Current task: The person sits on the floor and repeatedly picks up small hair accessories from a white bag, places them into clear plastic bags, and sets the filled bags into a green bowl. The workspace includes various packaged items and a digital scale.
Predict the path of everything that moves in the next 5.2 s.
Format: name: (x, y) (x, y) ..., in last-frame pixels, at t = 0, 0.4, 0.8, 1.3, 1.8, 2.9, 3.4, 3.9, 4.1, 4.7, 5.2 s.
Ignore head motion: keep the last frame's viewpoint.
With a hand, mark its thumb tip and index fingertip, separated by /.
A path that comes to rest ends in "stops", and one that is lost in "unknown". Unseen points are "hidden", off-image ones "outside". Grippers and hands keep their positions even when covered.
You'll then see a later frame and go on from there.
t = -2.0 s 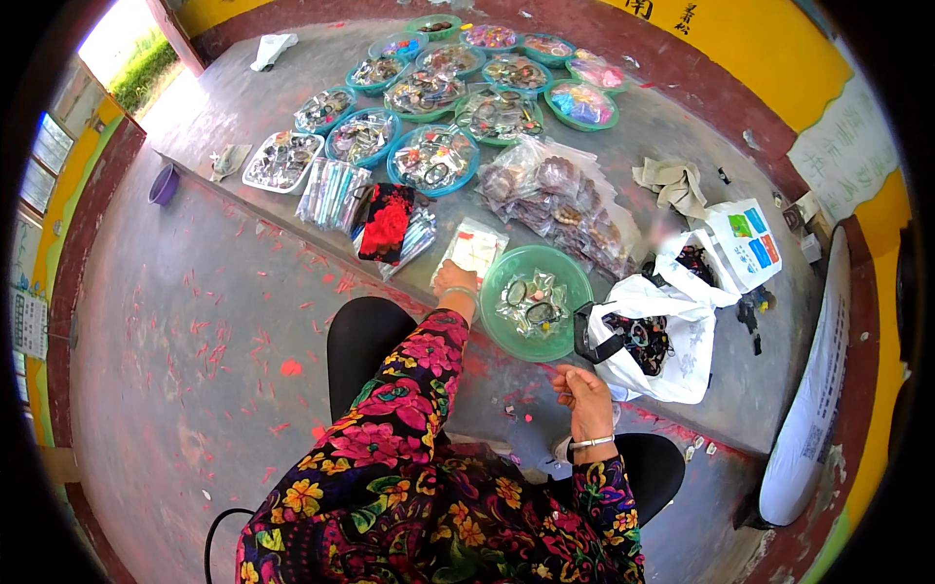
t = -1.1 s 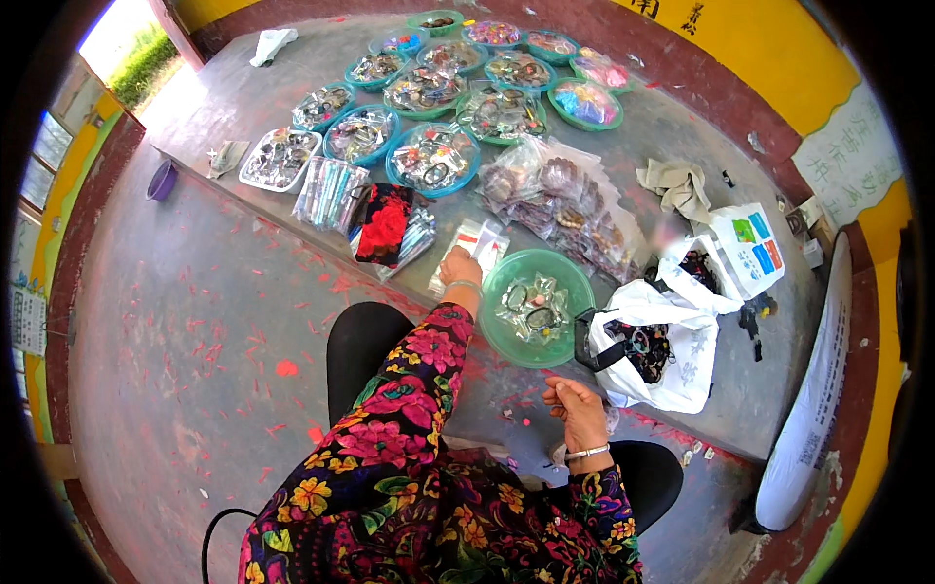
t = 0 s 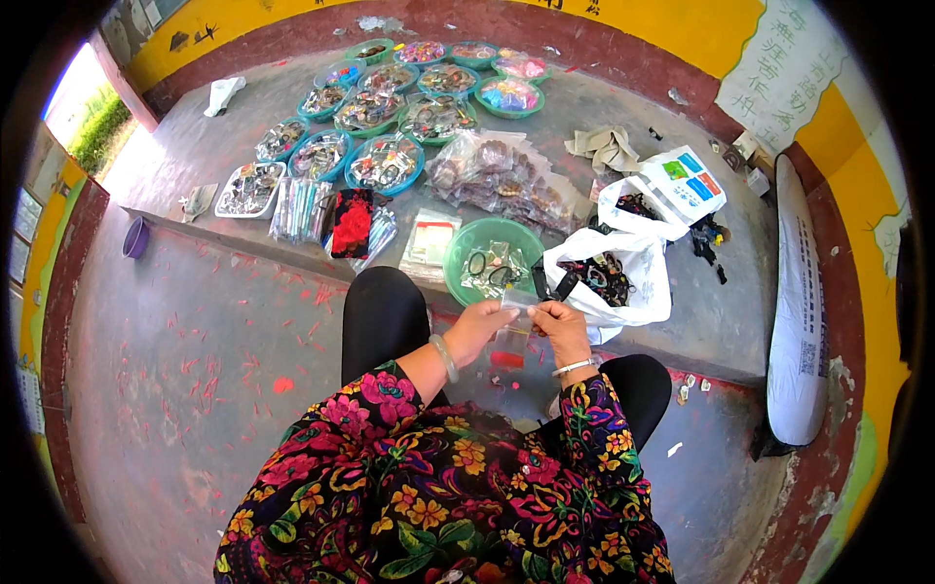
small bunch of clear zip bags: (513, 327) (511, 328) (512, 320) (515, 320) (516, 320) (443, 228) (437, 226) (433, 238) stops
single clear zip bag with red strip: hidden hidden hidden hidden (546, 302) (580, 279) (562, 286) (560, 284) (568, 287) (546, 291) (532, 296)
left hand: (514, 313)/(521, 313) (515, 313)/(521, 315) (509, 299)/(519, 305) (511, 299)/(518, 308) (507, 302)/(514, 308) (439, 230)/(444, 227) (428, 227)/(426, 227) (481, 219)/(482, 232) (523, 268)/(530, 285) (505, 309)/(503, 306) (519, 302)/(519, 304)
right hand: (532, 309)/(534, 312) (534, 306)/(536, 308) (540, 306)/(541, 301) (552, 299)/(550, 299) (558, 300)/(556, 298) (594, 291)/(590, 290) (577, 295)/(573, 296) (577, 294)/(572, 297) (587, 296)/(584, 296) (549, 308)/(563, 285) (539, 311)/(534, 312)

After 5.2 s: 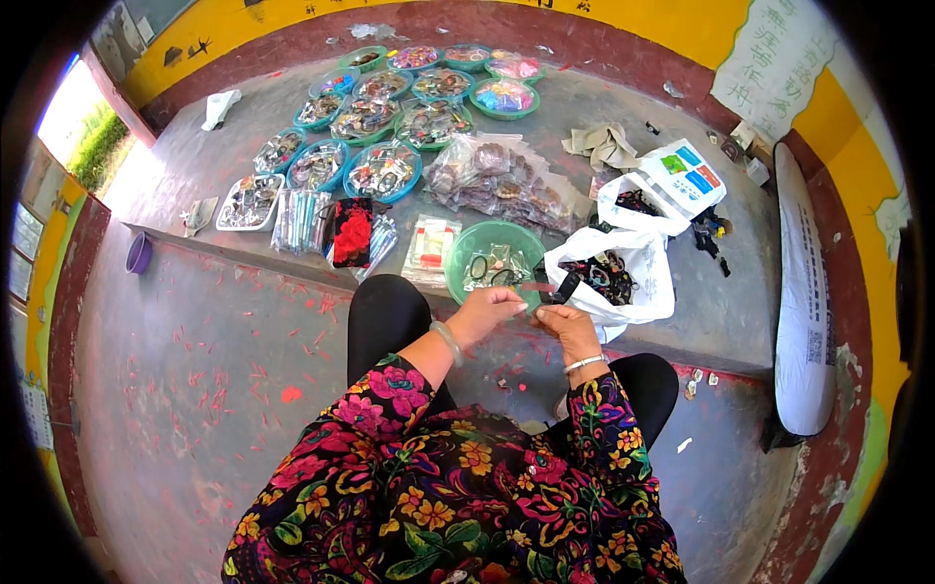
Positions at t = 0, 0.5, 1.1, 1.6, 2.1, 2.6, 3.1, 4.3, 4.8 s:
right hand: (541, 313)/(536, 314) (536, 315)/(535, 316) (535, 317)/(537, 316) (533, 317)/(532, 315) (530, 319)/(529, 316) (535, 319)/(534, 316) (533, 316)/(538, 318) (557, 293)/(551, 302) (549, 312)/(551, 313)

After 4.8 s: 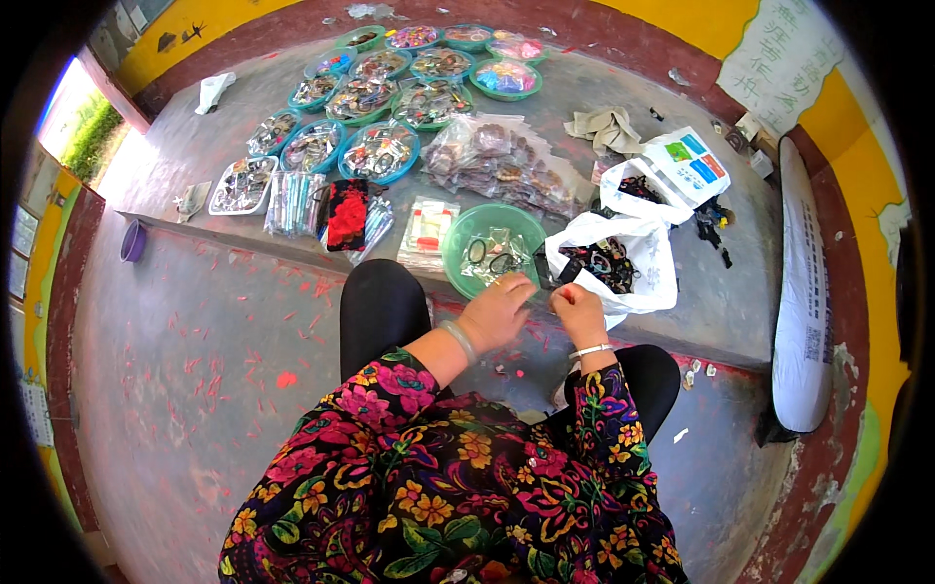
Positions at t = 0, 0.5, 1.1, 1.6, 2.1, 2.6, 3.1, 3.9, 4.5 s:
single clear zip bag with red strip: (544, 295) (529, 280) (530, 279) (527, 281) (519, 296) (522, 299) (522, 299) (509, 299) (518, 303)
left hand: (525, 309)/(534, 291) (524, 286)/(529, 290) (524, 288)/(532, 287) (521, 284)/(531, 282) (514, 286)/(520, 287) (516, 296)/(524, 291) (516, 298)/(523, 295) (513, 307)/(510, 306) (518, 300)/(522, 305)
right hand: (550, 299)/(552, 301) (541, 302)/(540, 300) (534, 304)/(535, 305) (531, 306)/(535, 309) (533, 315)/(542, 313) (538, 311)/(541, 309) (543, 310)/(544, 308) (527, 315)/(521, 303) (527, 323)/(530, 315)

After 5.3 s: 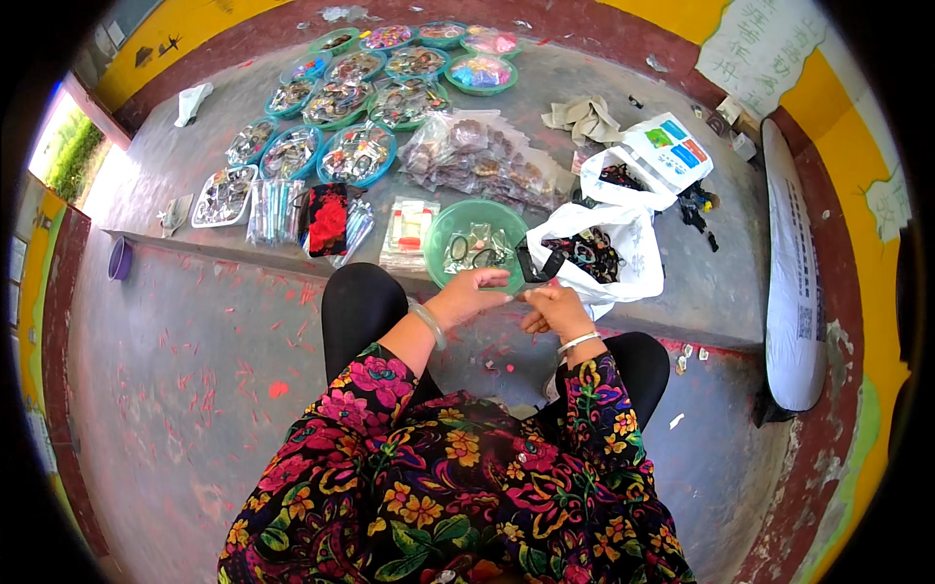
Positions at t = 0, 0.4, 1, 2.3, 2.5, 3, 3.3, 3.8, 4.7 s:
right hand: (527, 296)/(522, 303) (532, 291)/(519, 295) (535, 287)/(519, 292) (527, 302)/(529, 301) (516, 313)/(517, 308) (581, 248)/(581, 251) (589, 256)/(593, 254) (586, 249)/(589, 253) (577, 262)/(576, 266)

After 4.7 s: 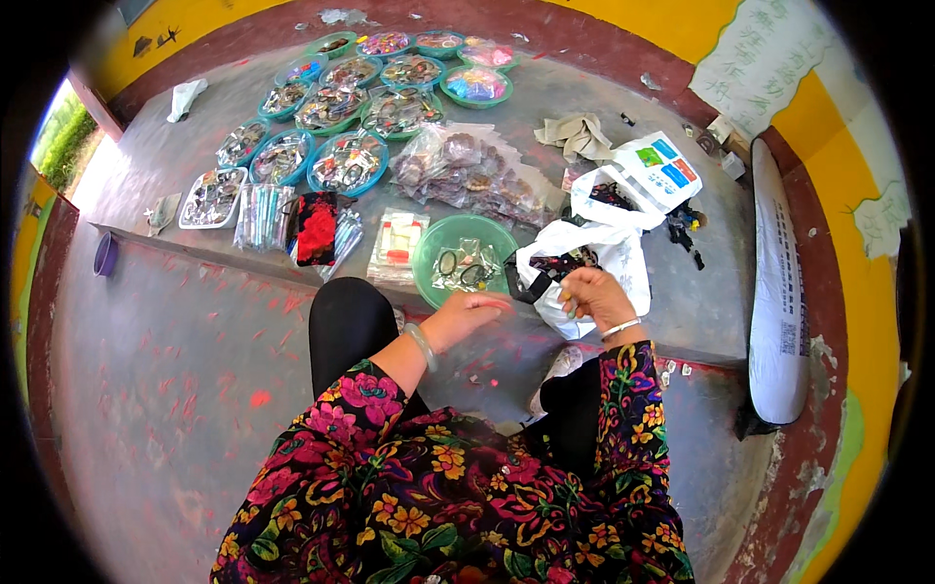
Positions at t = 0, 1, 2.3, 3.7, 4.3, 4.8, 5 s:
gray hair tie with amber bead: (571, 302) (523, 297) (509, 309) stops
left hand: (495, 310)/(508, 309) (494, 304)/(503, 302) (502, 320)/(509, 323) stops
right hand: (565, 282)/(564, 286) (533, 278)/(531, 279) (509, 314)/(506, 306) (516, 311)/(516, 309) (512, 308)/(506, 298) stops

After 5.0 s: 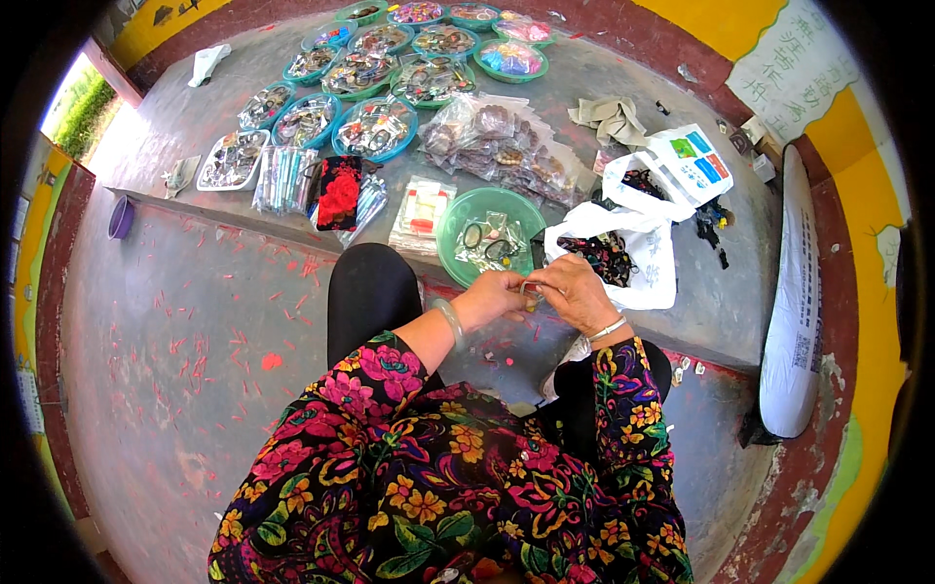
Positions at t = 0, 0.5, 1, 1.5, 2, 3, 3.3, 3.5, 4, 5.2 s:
single clear zip bag with red strip: (526, 304) (525, 305) (526, 301) (525, 299) (524, 297) (513, 286) stops
gray hair tie with amber bead: (532, 291) (528, 295) (526, 285) (525, 288) (525, 288) (515, 285) stops
left hand: (531, 302)/(537, 289) (531, 308)/(539, 297) (528, 293)/(535, 284) (527, 294)/(535, 283) (528, 290)/(536, 280) (514, 267)/(522, 271) stops

